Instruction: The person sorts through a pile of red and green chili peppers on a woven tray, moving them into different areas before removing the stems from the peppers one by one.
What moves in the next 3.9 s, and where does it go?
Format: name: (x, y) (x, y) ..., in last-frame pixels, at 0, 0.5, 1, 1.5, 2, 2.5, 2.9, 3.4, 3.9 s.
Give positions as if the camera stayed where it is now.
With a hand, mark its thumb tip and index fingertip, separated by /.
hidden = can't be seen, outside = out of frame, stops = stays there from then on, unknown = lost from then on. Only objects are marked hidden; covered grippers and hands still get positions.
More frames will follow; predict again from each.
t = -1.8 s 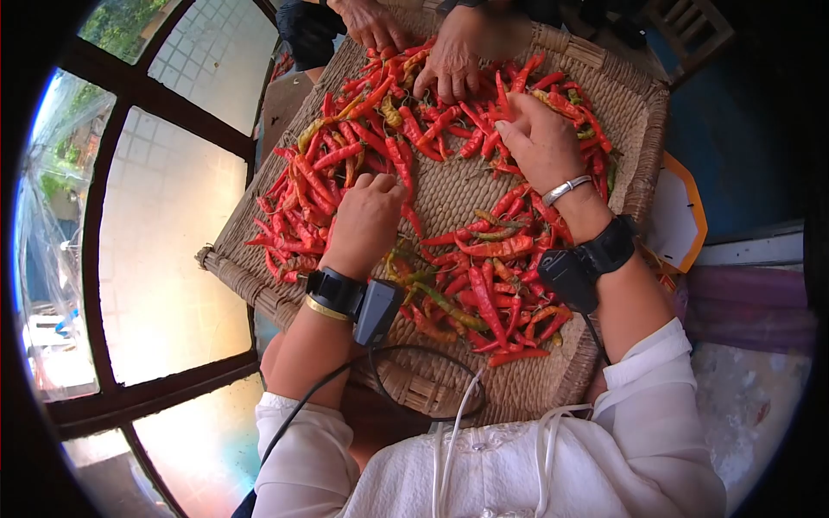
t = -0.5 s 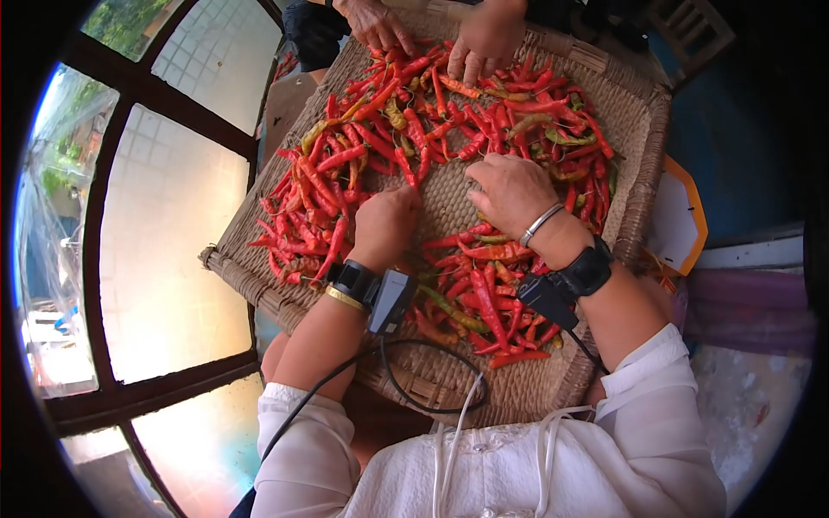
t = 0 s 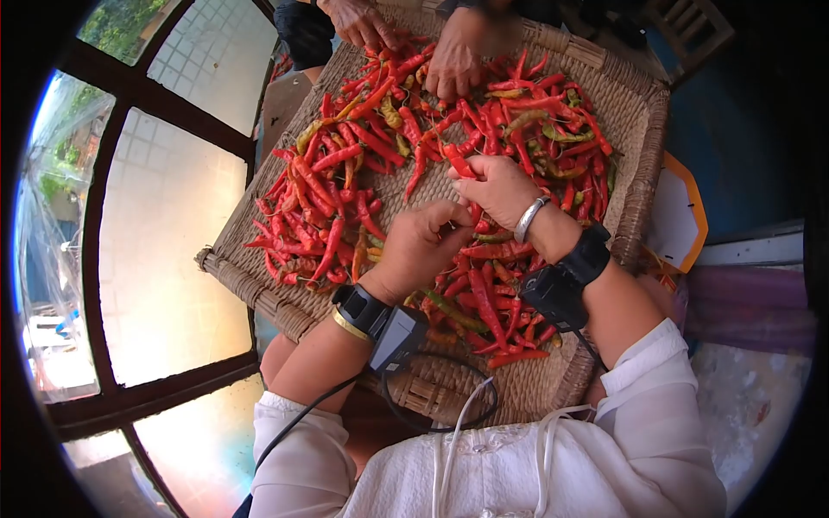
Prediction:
tapered red chili pepper: (417, 171) (427, 169) (460, 164) hidden hidden hidden hidden hidden hidden
curved yellow chili pepper: hidden hidden hidden hidden hidden hidden (411, 197) (438, 203) (438, 203)
left hand: (467, 231)/(464, 224) (425, 216)/(419, 191) (462, 239)/(467, 208) (428, 241)/(422, 238) (353, 191)/(341, 157) (361, 190)/(355, 183) (427, 228)/(420, 221) (405, 231)/(406, 218) (413, 217)/(408, 207)
right hand: (451, 179)/(450, 183) (478, 174)/(477, 150) (454, 177)/(459, 188) (479, 178)/(491, 165) (474, 190)/(485, 179) (462, 206)/(472, 195) (442, 234)/(446, 213) (509, 134)/(511, 111) (444, 251)/(447, 235)

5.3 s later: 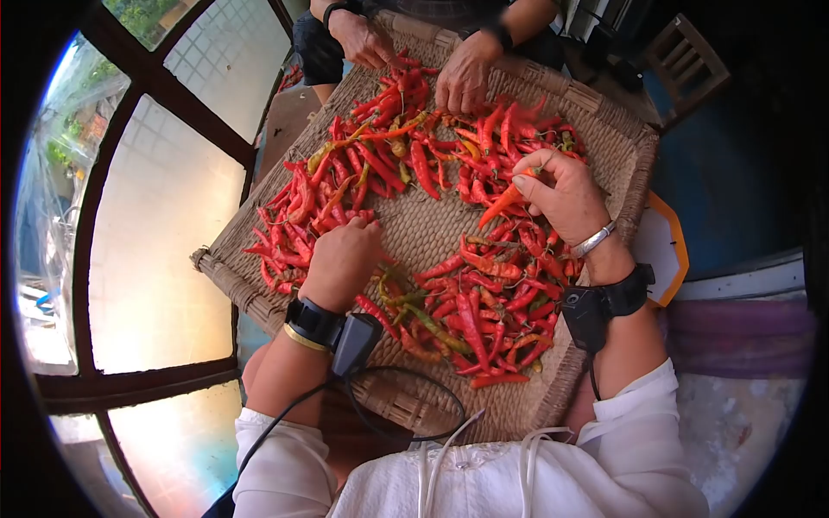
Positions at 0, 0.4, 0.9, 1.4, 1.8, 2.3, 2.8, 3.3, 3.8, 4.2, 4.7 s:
orange-red chili pepper: (504, 201) (508, 215) (482, 206) stops
straight red chili pepper: (440, 268) (440, 268) (440, 268) (440, 268) (440, 268) (440, 268) (440, 268) (440, 268) (440, 262) (365, 129) (409, 152)
left hand: (375, 251)/(371, 240) (369, 258)/(369, 250) (428, 295)/(419, 279) (422, 286)/(418, 281) (426, 269)/(425, 264) (420, 275)/(419, 266) (435, 282)/(424, 272) (432, 277)/(425, 272) (411, 276)/(409, 269) (373, 177)/(357, 131) (421, 280)/(422, 273)
right hand: (515, 181)/(516, 178) (524, 183)/(534, 155) (494, 269)/(498, 260) (475, 167)/(475, 153) (441, 284)/(441, 267) (470, 178)/(459, 177) (462, 243)/(462, 225) (464, 245)/(464, 243) (455, 246)/(456, 249) (461, 299)/(455, 292) (463, 293)/(459, 291)

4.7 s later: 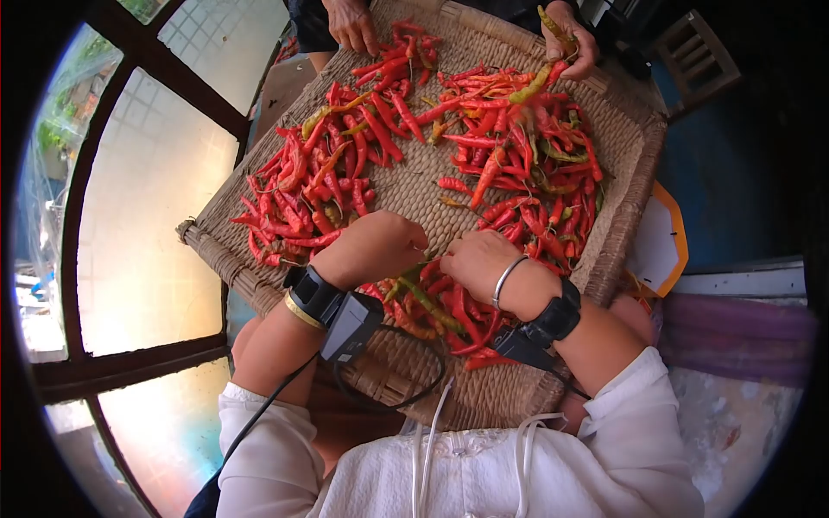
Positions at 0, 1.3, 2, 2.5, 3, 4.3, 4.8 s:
yellow-green chili pepper: (431, 304) (431, 304) (431, 304) (450, 314) (433, 176) hidden hidden
bright green chili pepper: (405, 268) (405, 268) (405, 268) (405, 268) (405, 268) (424, 262) (417, 228)
left hand: (417, 254)/(418, 247) (393, 269)/(380, 266) (422, 274)/(433, 259) (413, 303)/(422, 292) (393, 203)/(400, 190) (417, 275)/(402, 265) (407, 241)/(400, 238)
right hand: (460, 270)/(455, 267) (474, 245)/(472, 245) (471, 230)/(470, 223) (466, 220)/(459, 200) (464, 246)/(463, 243) (469, 232)/(468, 229) (486, 170)/(487, 164)

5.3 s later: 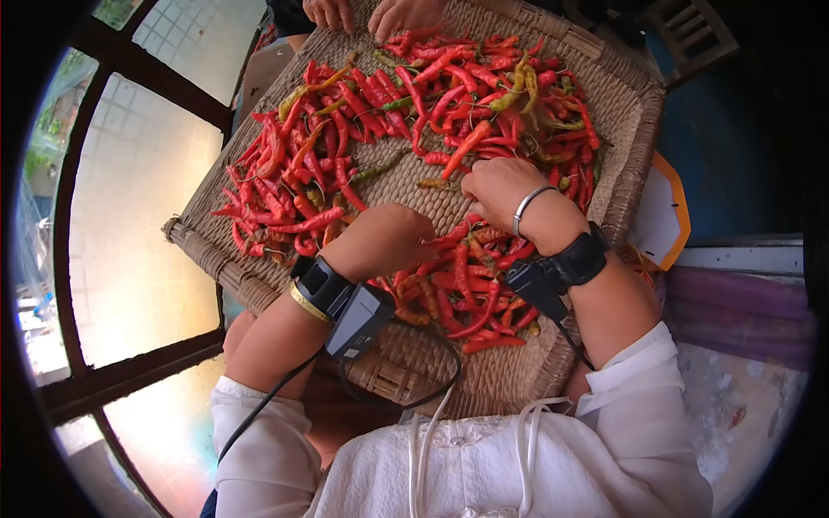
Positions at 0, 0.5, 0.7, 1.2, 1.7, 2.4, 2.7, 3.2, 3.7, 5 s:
slim red chili pepper: (453, 234) (451, 235) (465, 207) (467, 187) hidden hidden hidden hidden hidden hidden
small orange chili pepper: hidden hidden hidden hidden (467, 217) (458, 195) (465, 197) (449, 194) (420, 189) hidden
left hand: (424, 253)/(426, 240) (415, 252)/(406, 245) (416, 255)/(406, 249) (403, 226)/(398, 224) (423, 233)/(419, 221) (419, 262)/(422, 251) (383, 231)/(393, 227) (394, 179)/(389, 155) (426, 216)/(426, 216) (426, 247)/(414, 231)
right hand: (477, 203)/(475, 193) (481, 204)/(475, 198) (501, 183)/(492, 179) (482, 205)/(483, 196) (483, 208)/(485, 205) (465, 198)/(472, 199) (476, 201)/(484, 199) (459, 199)/(468, 202) (462, 189)/(452, 183) (481, 218)/(482, 218)

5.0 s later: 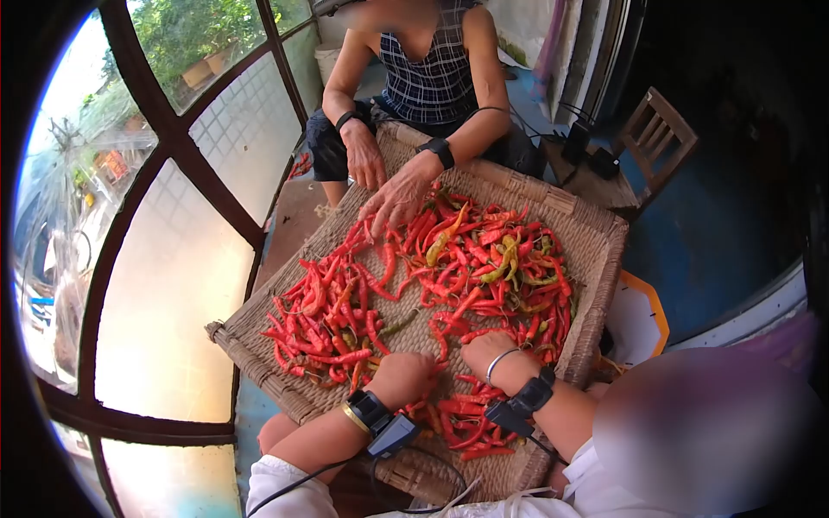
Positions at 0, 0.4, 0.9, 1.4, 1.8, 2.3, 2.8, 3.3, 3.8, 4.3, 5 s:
long red chili pepper: hidden hidden hidden hidden hidden (468, 368) (465, 345) hidden hidden hidden hidden
left hand: (434, 380)/(424, 369) (423, 374)/(418, 367) (424, 342)/(420, 330) (429, 386)/(417, 380) (413, 313)/(409, 298) (415, 357)/(406, 354) (435, 369)/(429, 359) (438, 395)/(423, 391) (418, 381)/(412, 376) (431, 358)/(428, 346) (411, 355)/(405, 349)
right hand: (476, 359)/(476, 358) (477, 365)/(476, 363) (479, 358)/(479, 356) (465, 369)/(462, 367) (473, 373)/(472, 371) (469, 353)/(471, 350) (470, 324)/(478, 322) (473, 353)/(469, 354) (476, 341)/(478, 336) (465, 350)/(458, 341) (459, 352)/(457, 350)

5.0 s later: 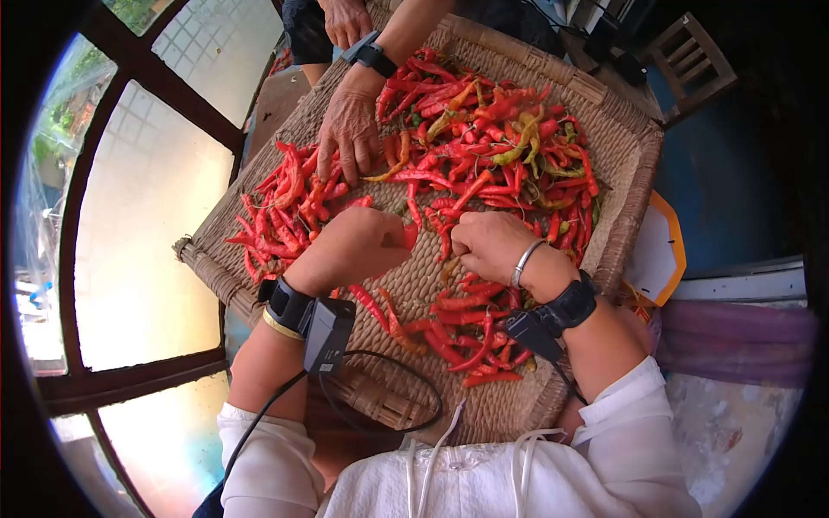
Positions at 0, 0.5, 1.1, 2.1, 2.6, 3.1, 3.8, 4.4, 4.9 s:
small orange-red chili pepper: hidden hidden hidden hidden hidden hidden (412, 328) (423, 279) hidden
left hand: (404, 255)/(396, 247) (388, 244)/(378, 234) (377, 255)/(371, 251) (374, 228)/(364, 201) (392, 228)/(399, 204) (400, 257)/(401, 247) (393, 319)/(393, 319) (407, 283)/(413, 270) (415, 330)/(400, 323)
right hand: (465, 252)/(462, 250) (465, 238)/(464, 217) (460, 259)/(452, 246) (456, 238)/(460, 222) (450, 224)/(454, 220) (460, 255)/(455, 238) (461, 269)/(457, 259) (429, 297)/(432, 288) (454, 283)/(452, 270)

